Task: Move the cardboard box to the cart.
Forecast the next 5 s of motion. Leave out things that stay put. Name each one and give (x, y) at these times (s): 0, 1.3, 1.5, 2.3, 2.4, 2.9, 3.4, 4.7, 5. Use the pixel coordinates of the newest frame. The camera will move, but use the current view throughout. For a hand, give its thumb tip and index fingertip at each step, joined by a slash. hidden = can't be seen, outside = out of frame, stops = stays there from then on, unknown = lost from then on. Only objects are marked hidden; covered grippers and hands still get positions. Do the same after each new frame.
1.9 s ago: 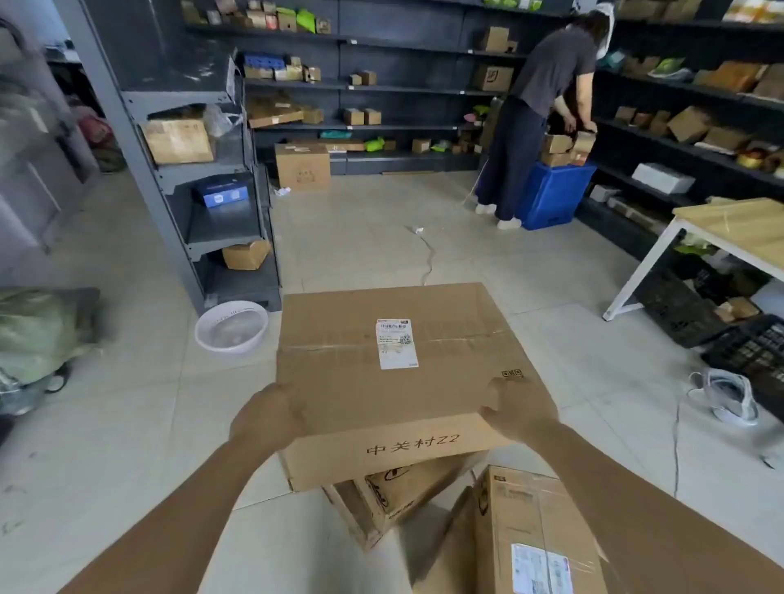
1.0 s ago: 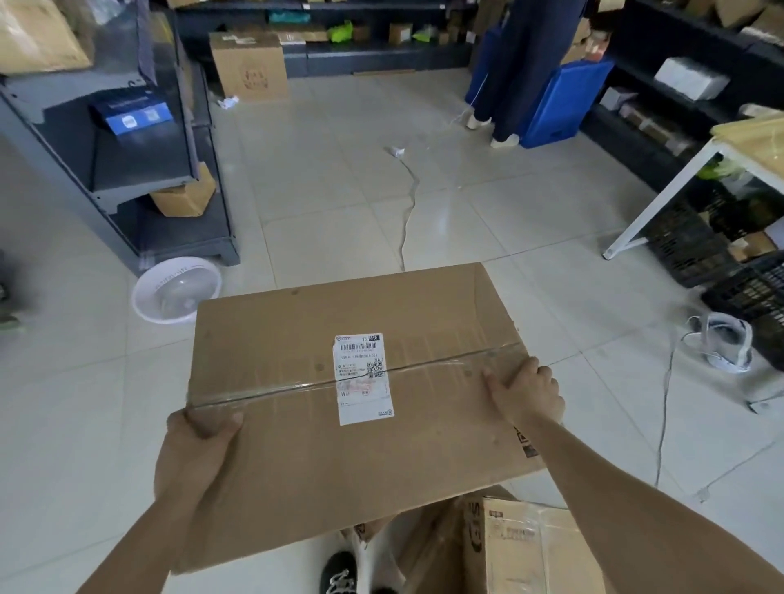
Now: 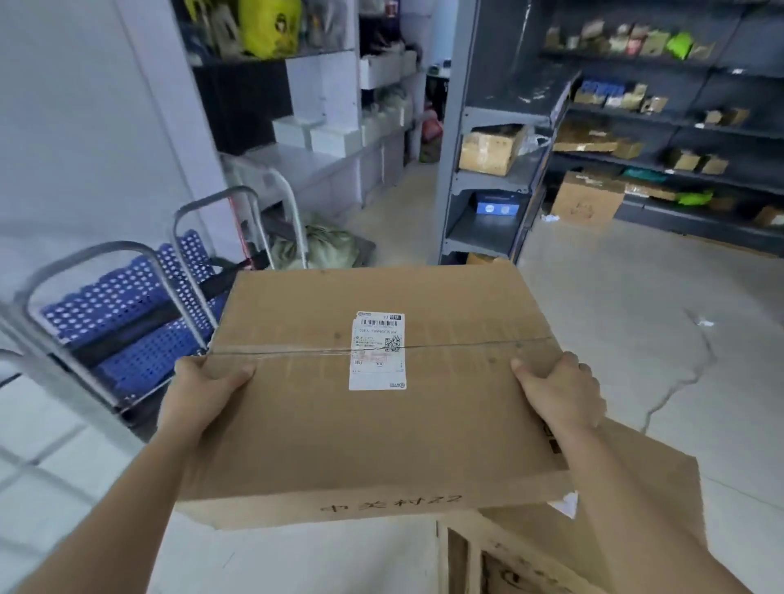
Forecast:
large cardboard box with red-stamped white label: (380, 386) outside outside outside outside outside outside outside outside
left hand: (251, 364)/(203, 361) outside outside outside outside outside outside outside outside
right hand: (515, 358)/(564, 361) outside outside outside outside outside outside outside outside

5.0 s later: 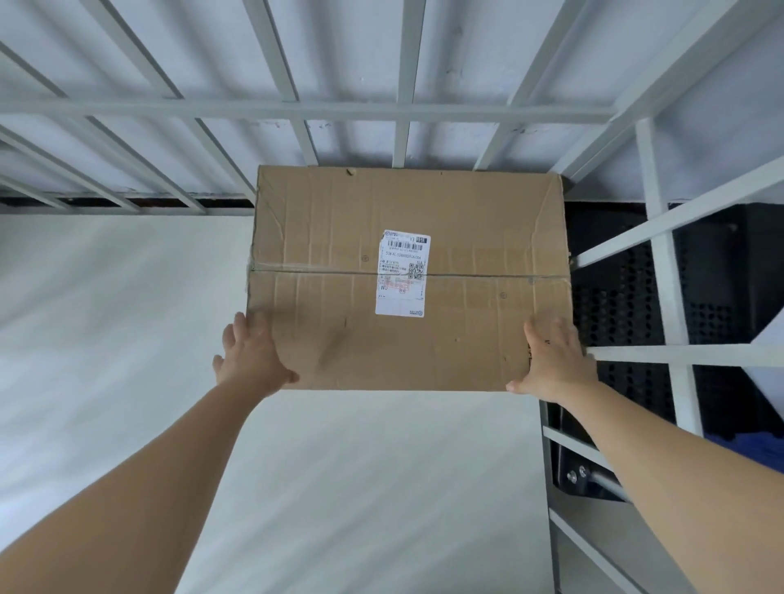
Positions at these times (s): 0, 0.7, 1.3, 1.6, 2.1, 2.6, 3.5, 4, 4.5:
left hand: (300, 374)/(254, 310) (225, 373)/(238, 298) unknown
right hand: (506, 384)/(531, 314) (669, 413)/(703, 321) unknown

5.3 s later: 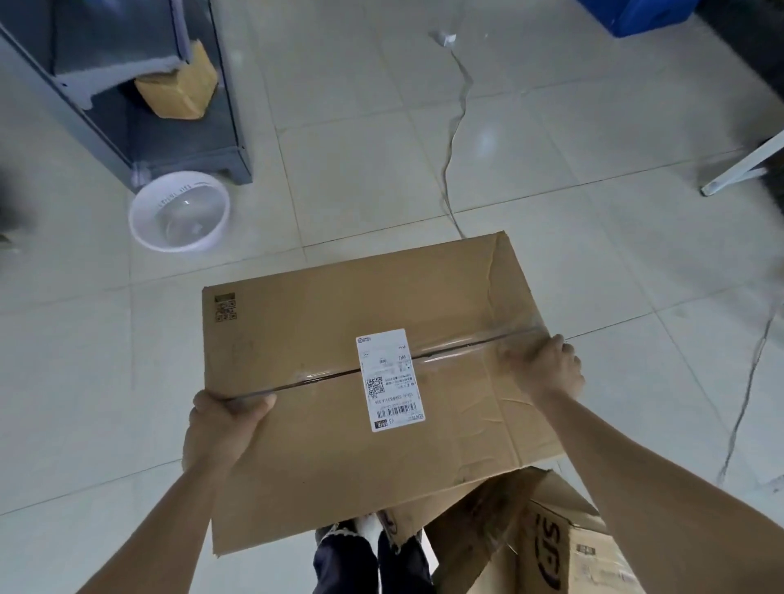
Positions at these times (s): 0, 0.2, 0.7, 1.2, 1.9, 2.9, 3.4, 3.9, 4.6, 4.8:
large cardboard box with dark taped seam: (377, 386) (373, 384) (299, 386) outside hidden hidden hidden hidden hidden hidden
left hand: (275, 394)/(218, 401) (260, 400)/(205, 400) (118, 407)/(48, 401) outside unknown
right hand: (501, 346)/(551, 345) (505, 347)/(552, 348) (493, 322)/(552, 314) (379, 315)/(475, 266) unknown

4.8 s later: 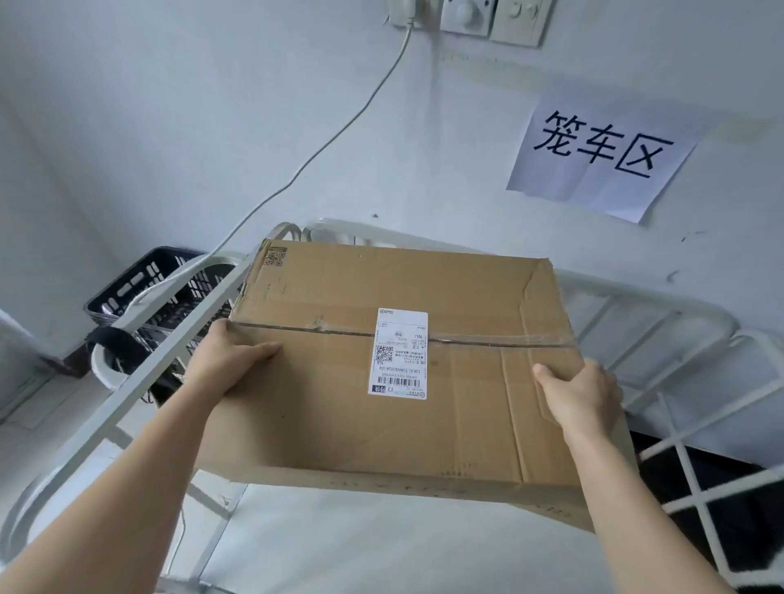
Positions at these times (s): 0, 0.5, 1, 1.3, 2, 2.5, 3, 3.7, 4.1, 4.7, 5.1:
large cardboard box with dark taped seam: (398, 367) (370, 372) (369, 390) (369, 397) (375, 397) (378, 393) (386, 405) stops
left hand: (280, 341)/(234, 322) (284, 341)/(256, 326) (302, 366)/(287, 355) (308, 378)/(293, 367) (314, 388)/(305, 377) (320, 430)/(309, 390) (307, 412)/(308, 398) (348, 352)/(355, 341) (375, 313)/(393, 297) (574, 433)/(607, 392) unknown
right hand: (538, 364)/(580, 369) (468, 381)/(504, 384) (445, 407)/(474, 407) (437, 414)/(462, 414) (429, 420)/(452, 417) (406, 454)/(430, 420) (410, 439)/(426, 418) (429, 379)/(443, 366) (480, 360)/(498, 345) outside unknown

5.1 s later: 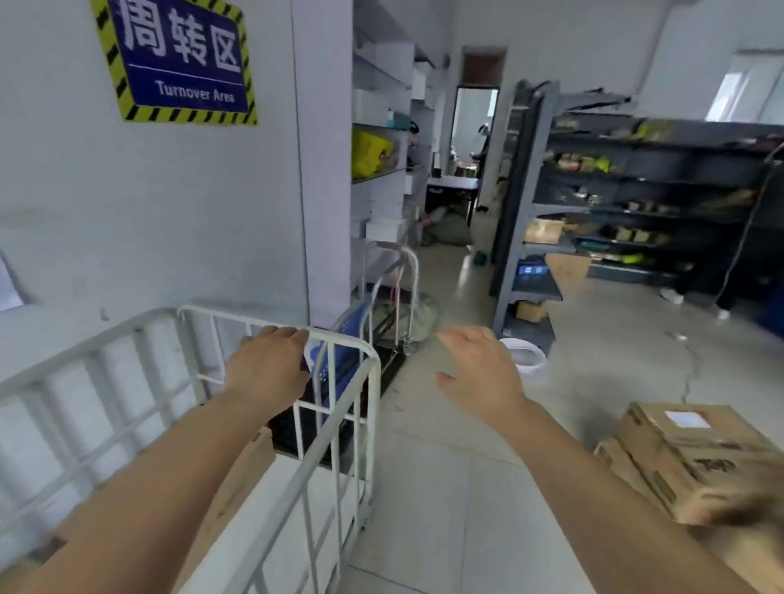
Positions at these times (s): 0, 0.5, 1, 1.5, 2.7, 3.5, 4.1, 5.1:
left hand: (304, 362)/(305, 330) (561, 383)/(556, 357) (739, 394)/(735, 375) outside outside outside outside outside
right hand: (435, 369)/(435, 330) (730, 420)/(732, 379) outside outside outside outside outside outside

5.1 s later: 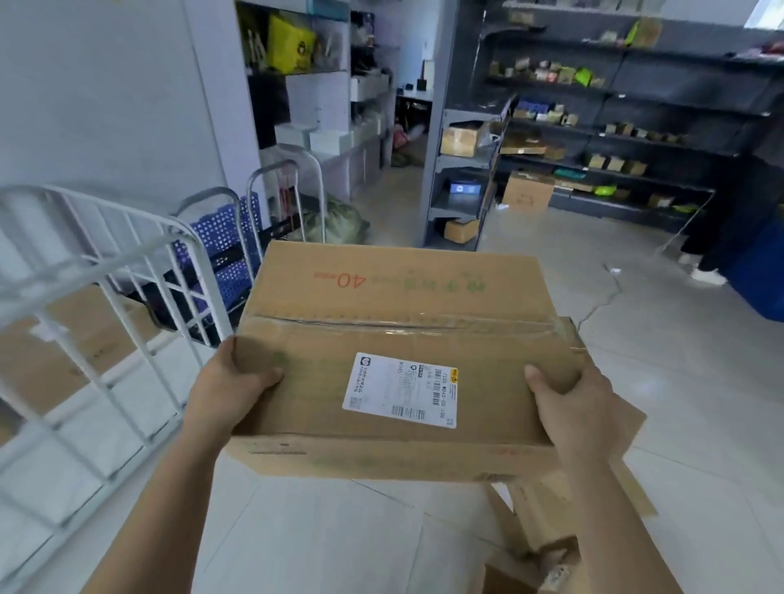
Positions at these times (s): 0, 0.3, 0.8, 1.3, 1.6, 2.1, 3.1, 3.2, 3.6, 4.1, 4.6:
cardboard box with red 40 and green print: (398, 355) (294, 321) (172, 275) (73, 214) outside outside (27, 257) (34, 267) (74, 305) (106, 338) (110, 355)
left hand: (282, 368)/(242, 335) (170, 341)/(123, 314) (30, 303)/outside outside outside outside outside outside (20, 338)/outside (62, 371)/(36, 384) (81, 384)/(50, 401)
right hand: (532, 362)/(569, 370) (408, 304)/(442, 314) (278, 239)/(312, 244) (180, 171)/(209, 173) (107, 142)/(142, 147) (45, 125)/(83, 130) (80, 222)/(104, 219) (87, 233)/(109, 230) (122, 273)/(138, 266) (155, 309)/(167, 302) (162, 326)/(171, 316)

